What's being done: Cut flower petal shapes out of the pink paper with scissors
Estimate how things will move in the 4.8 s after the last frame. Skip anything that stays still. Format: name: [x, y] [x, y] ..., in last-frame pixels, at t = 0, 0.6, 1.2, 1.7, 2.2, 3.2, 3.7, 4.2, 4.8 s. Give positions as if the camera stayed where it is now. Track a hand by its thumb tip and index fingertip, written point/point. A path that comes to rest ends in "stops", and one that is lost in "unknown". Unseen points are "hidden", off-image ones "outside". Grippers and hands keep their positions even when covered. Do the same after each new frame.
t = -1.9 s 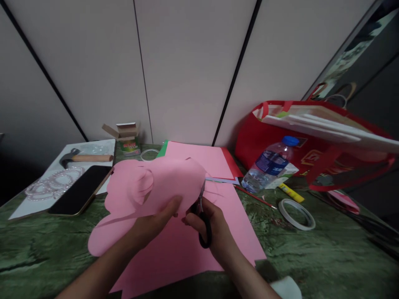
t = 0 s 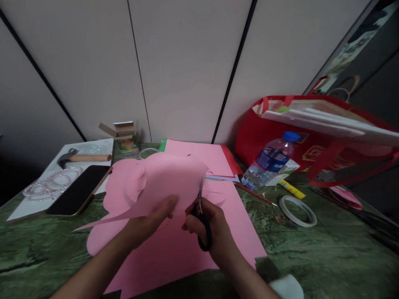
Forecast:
left hand: [173, 196]/[168, 213] [173, 195]/[166, 210] [169, 193]/[162, 204] [168, 192]/[162, 203] [175, 192]/[171, 192] [182, 201]/[179, 207] [179, 199]/[172, 211] [178, 197]/[170, 208] [175, 196]/[167, 207]

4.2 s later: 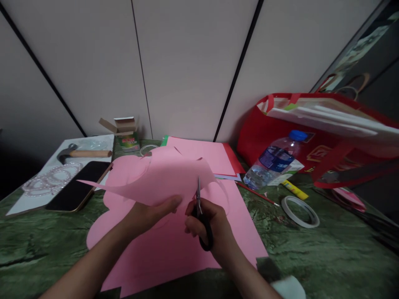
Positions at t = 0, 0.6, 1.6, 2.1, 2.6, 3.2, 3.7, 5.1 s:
left hand: [180, 195]/[171, 206] [176, 194]/[168, 205] [181, 199]/[170, 215] [180, 200]/[169, 214] [179, 200]/[167, 213] [176, 197]/[164, 210] [174, 192]/[165, 204] [182, 198]/[180, 193]

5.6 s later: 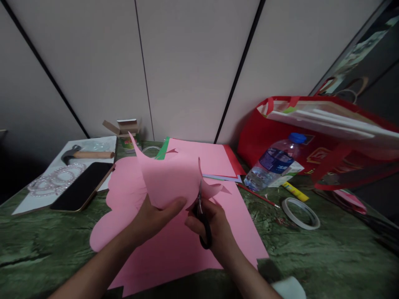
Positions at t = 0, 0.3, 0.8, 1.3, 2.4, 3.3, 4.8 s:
left hand: [183, 198]/[177, 201] [183, 197]/[179, 197] [182, 196]/[180, 193] [179, 195]/[179, 190] [185, 200]/[185, 189] stops
right hand: [182, 221]/[189, 214] [183, 220]/[189, 214] [185, 219]/[190, 216] [186, 218]/[190, 218] [180, 226]/[190, 218] [178, 226]/[186, 217] [177, 225]/[187, 222]

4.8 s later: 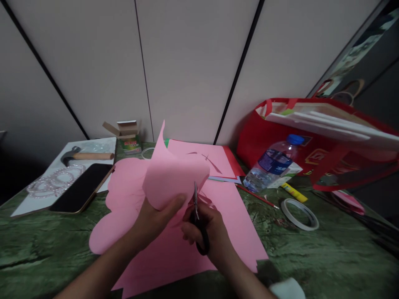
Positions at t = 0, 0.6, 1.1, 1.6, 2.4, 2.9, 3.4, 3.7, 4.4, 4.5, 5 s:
left hand: [181, 194]/[183, 192] [188, 200]/[187, 192] [186, 199]/[183, 193] [183, 197]/[183, 192] [181, 197]/[181, 192] [181, 193]/[180, 190] [188, 202]/[186, 189] [187, 201]/[185, 191] stops

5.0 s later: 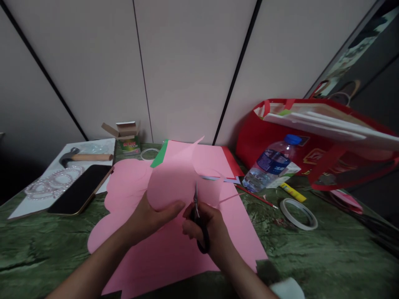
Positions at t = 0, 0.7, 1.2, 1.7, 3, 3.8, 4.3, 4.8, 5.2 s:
left hand: [183, 201]/[182, 197] [182, 198]/[182, 193] [180, 195]/[177, 200] [185, 202]/[183, 191] [179, 199]/[179, 194] [176, 197]/[171, 200] [183, 195]/[181, 195] [186, 199]/[184, 193] [186, 199]/[183, 192]

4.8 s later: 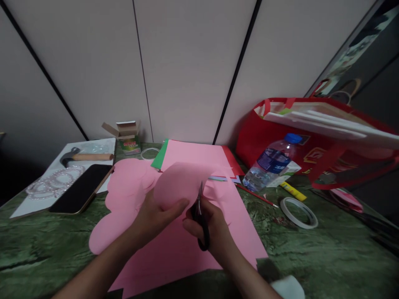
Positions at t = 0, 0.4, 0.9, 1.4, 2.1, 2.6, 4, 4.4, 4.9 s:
left hand: [187, 198]/[184, 192] [186, 199]/[184, 192] [186, 198]/[183, 192] [184, 198]/[180, 193] [181, 197]/[177, 189] [181, 195]/[176, 190] [190, 203]/[188, 203] [189, 202]/[189, 201] [187, 204]/[184, 208]
right hand: [178, 226]/[190, 217] [178, 228]/[189, 216] [180, 224]/[189, 217] [183, 222]/[189, 217] [184, 221]/[189, 217] [185, 220]/[190, 219] [180, 224]/[189, 216] [180, 223]/[190, 217] [182, 221]/[190, 217]

